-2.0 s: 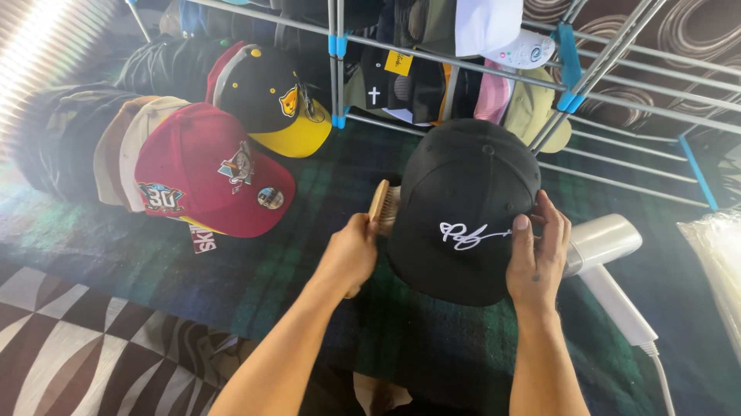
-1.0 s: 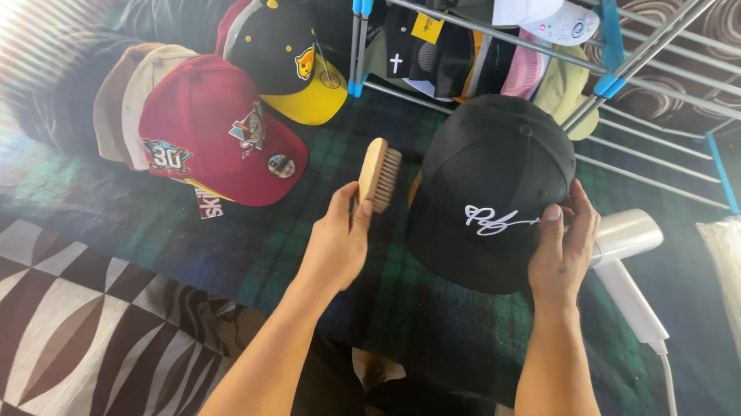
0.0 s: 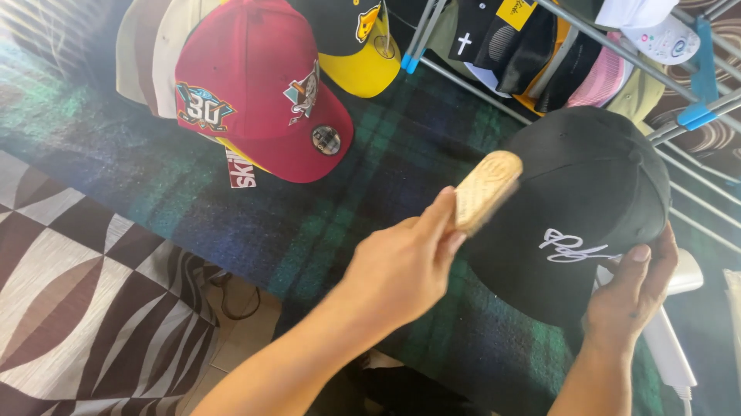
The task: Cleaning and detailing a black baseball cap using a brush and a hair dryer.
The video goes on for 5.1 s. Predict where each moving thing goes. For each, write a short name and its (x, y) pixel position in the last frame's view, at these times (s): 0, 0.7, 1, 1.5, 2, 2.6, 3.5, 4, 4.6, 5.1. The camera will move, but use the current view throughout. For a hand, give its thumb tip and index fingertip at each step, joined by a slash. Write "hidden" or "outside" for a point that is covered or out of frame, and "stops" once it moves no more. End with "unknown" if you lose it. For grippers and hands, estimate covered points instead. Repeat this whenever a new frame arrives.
black baseball cap with white signature: (570, 211) (579, 212) (589, 215) (600, 216) (600, 215) (600, 215) (587, 211) (596, 206) (579, 218) (585, 215)
wooden brush: (484, 194) (470, 241) (533, 310) (544, 326) (549, 340) (502, 289) (537, 306) (533, 292) (642, 205) (716, 227)
left hand: (456, 244)/(450, 200) (442, 276)/(446, 230) (490, 340)/(498, 289) (492, 346)/(506, 297) (501, 390)/(503, 327) (452, 316)/(449, 277) (445, 256)/(463, 263) (467, 261)/(475, 259) (474, 261)/(485, 254) (473, 255)/(472, 246)
right hand: (645, 249)/(664, 223) (646, 246)/(662, 224) (650, 249)/(651, 226) (651, 250)/(653, 227) (688, 259)/(685, 239) (533, 367)/(552, 315) (579, 353)/(579, 329) (574, 333)/(596, 312) (656, 269)/(659, 247) (722, 289)/(731, 277)

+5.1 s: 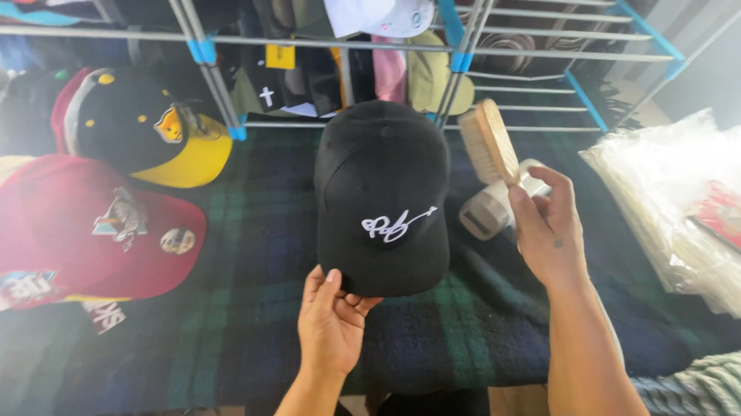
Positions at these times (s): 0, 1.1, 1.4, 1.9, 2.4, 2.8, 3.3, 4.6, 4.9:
black baseball cap with white signature: (382, 198) (388, 210) (387, 200) (386, 205) (381, 219) (383, 174) (387, 187) (389, 197) (393, 196)
wooden brush: (491, 148) (368, 165) (428, 69) (376, 119) (319, 133) (305, 241) (351, 261) (480, 184) (459, 195)
left hand: (337, 272)/(337, 263) (332, 261)/(329, 238) (330, 258)/(333, 239) (332, 263)/(337, 235) (333, 259)/(338, 234) (330, 262)/(337, 240) (293, 256)/(333, 239) (326, 258)/(339, 242) (326, 258)/(338, 243)
right hand: (517, 194)/(528, 178) (434, 174)/(423, 143) (475, 102)/(474, 72) (412, 149)/(408, 116) (359, 152)/(382, 149) (356, 243)/(341, 223) (407, 287)/(389, 259) (497, 225)/(489, 211) (471, 209)/(462, 203)

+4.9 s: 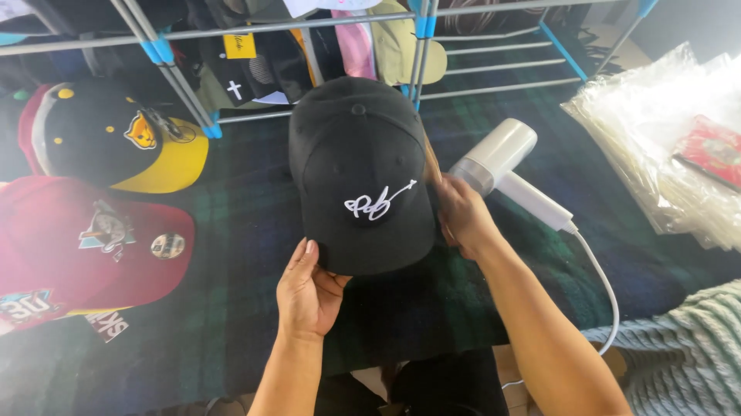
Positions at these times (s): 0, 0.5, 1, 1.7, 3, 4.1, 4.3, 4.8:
black baseball cap with white signature: (361, 174) (343, 154) (445, 394) (355, 140) (332, 140) (318, 147) (298, 156) (282, 167)
wooden brush: (432, 164) (551, 119) (562, 129) outside (464, 81) (435, 106) (464, 80) (287, 256)
left hand: (308, 246)/(318, 229) (301, 218)/(303, 196) (449, 247)/(457, 247) (295, 68)/(280, 63) (303, 180)/(282, 147) (365, 214)/(285, 171) (351, 219)/(280, 176) (312, 227)/(304, 190)
right hand: (445, 176)/(436, 172) (526, 184)/(526, 173) (511, 252)/(503, 221) (426, 80)/(443, 73) (419, 141)/(439, 141) (395, 195)/(431, 170) (440, 164)/(454, 149) (354, 252)/(329, 209)

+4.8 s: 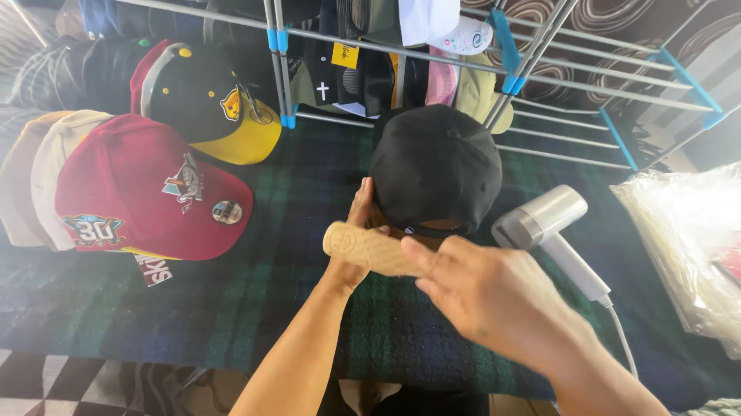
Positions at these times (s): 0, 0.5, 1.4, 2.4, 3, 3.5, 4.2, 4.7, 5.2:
black baseball cap with white signature: (435, 169) (429, 170) (420, 172) (420, 172) (420, 172) (420, 172) (420, 172) (449, 167) (465, 163)
wooden brush: (370, 250) (428, 166) (384, 252) (359, 209) (431, 137) (408, 107) (372, 275) (532, 204) (481, 225)
left hand: (373, 232)/(375, 197) (382, 227)/(366, 183) (307, 189)/(341, 171) (295, 191)/(330, 183) (297, 191)/(332, 181) (294, 191)/(332, 182) (317, 192)/(341, 174) (375, 215)/(363, 182) (387, 215)/(363, 176)
right hand: (433, 263)/(422, 218) (458, 234)/(458, 187) (444, 268)/(414, 243) (430, 244)/(392, 219) (460, 187)/(456, 159) (437, 169)/(431, 167) (422, 299)/(398, 271) (524, 250)/(541, 230) (481, 272)/(496, 245)

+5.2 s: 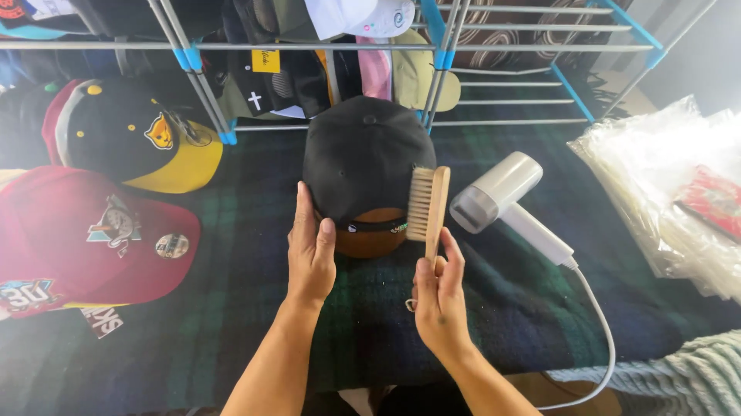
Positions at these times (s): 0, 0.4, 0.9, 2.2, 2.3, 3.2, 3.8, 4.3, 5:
black baseball cap with white signature: (368, 162) (374, 167) (378, 169) (391, 166) (385, 165) (368, 171) (372, 173) (371, 173) (382, 172)
wooden brush: (430, 213) (412, 137) (441, 131) (462, 202) (449, 197) (461, 202) (447, 134) (446, 168) (436, 124)
left hand: (329, 220)/(301, 185) (332, 227)/(307, 190) (333, 227)/(307, 190) (352, 229)/(307, 192) stops
right hand: (435, 260)/(448, 230) (445, 195)/(445, 164) (458, 163)/(452, 145) (451, 245)/(468, 219) (442, 250)/(470, 218) (446, 244)/(467, 222) (472, 164)/(467, 149) (472, 180)/(465, 174) (456, 152)/(453, 149)

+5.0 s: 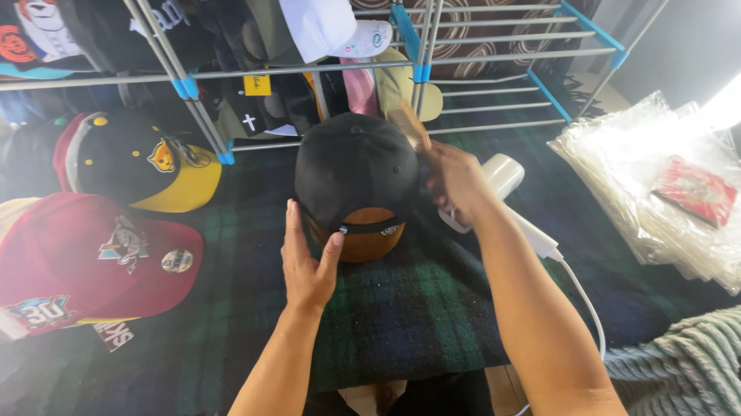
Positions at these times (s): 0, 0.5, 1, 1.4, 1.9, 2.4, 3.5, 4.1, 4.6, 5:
wooden brush: (412, 129) (425, 173) (446, 204) (439, 219) (396, 174) (426, 208) (440, 160) (324, 242) (361, 146) (330, 195)
left hand: (340, 234)/(293, 201) (344, 228)/(301, 202) (335, 233)/(302, 208) (334, 235)/(301, 208) (333, 233)/(299, 207) (334, 235)/(300, 208) (338, 233)/(301, 207) (337, 235)/(303, 208) (329, 231)/(303, 203) (323, 227)/(305, 201)
right hand: (432, 154)/(430, 152) (443, 185)/(436, 179) (455, 238)/(456, 219) (430, 254)/(448, 231) (420, 224)/(426, 193) (422, 248)/(436, 221) (449, 198)/(446, 185) (378, 242)/(362, 221) (395, 211)/(381, 169) (388, 226)/(372, 195)

